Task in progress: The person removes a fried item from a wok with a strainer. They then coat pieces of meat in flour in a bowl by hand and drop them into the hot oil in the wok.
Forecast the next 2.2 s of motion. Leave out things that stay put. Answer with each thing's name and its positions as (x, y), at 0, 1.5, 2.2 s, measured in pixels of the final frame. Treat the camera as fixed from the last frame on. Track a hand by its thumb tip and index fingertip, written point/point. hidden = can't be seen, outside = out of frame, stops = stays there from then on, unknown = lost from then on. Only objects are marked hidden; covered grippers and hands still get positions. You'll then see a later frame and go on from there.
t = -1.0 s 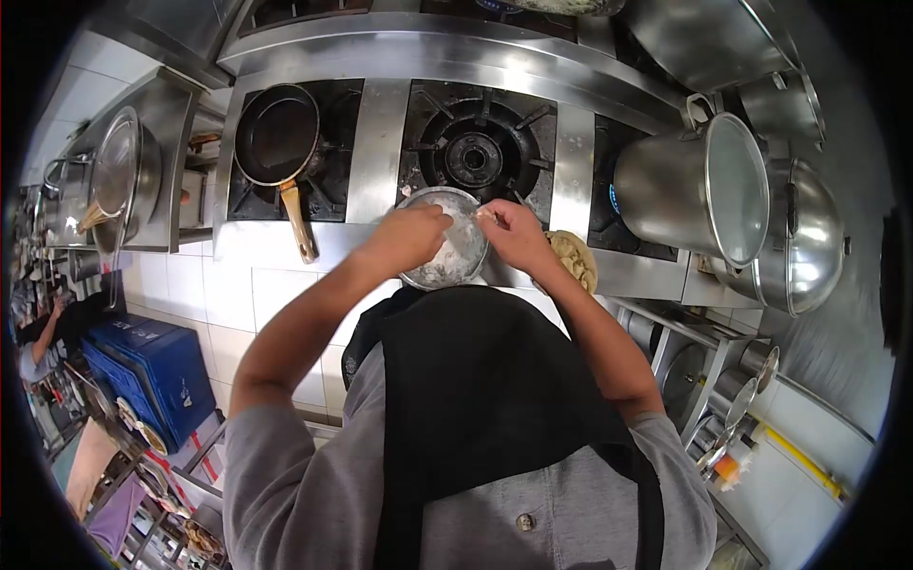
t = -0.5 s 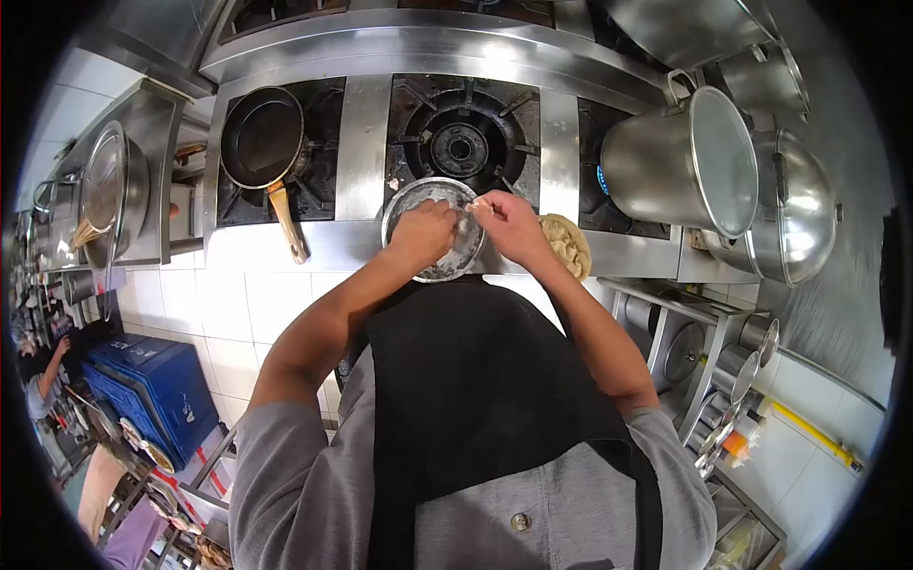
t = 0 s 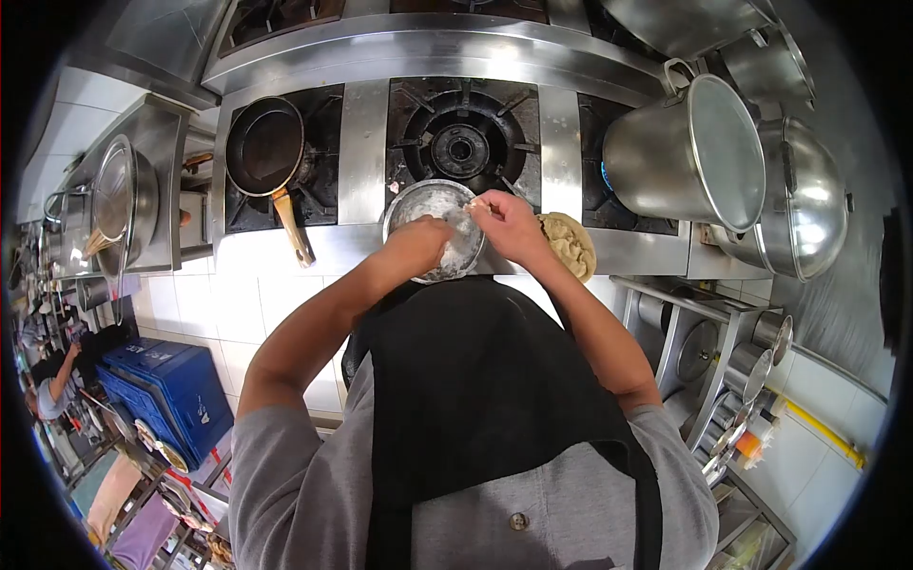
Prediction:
flour-coated piece of meat: (439, 259) (425, 208) (441, 66)
left hand: (440, 245)/(444, 240) (425, 193)/(420, 209) (450, 61)/(460, 64)
right hand: (473, 209)/(476, 216) (466, 213)/(471, 210) (509, 218)/(511, 224)

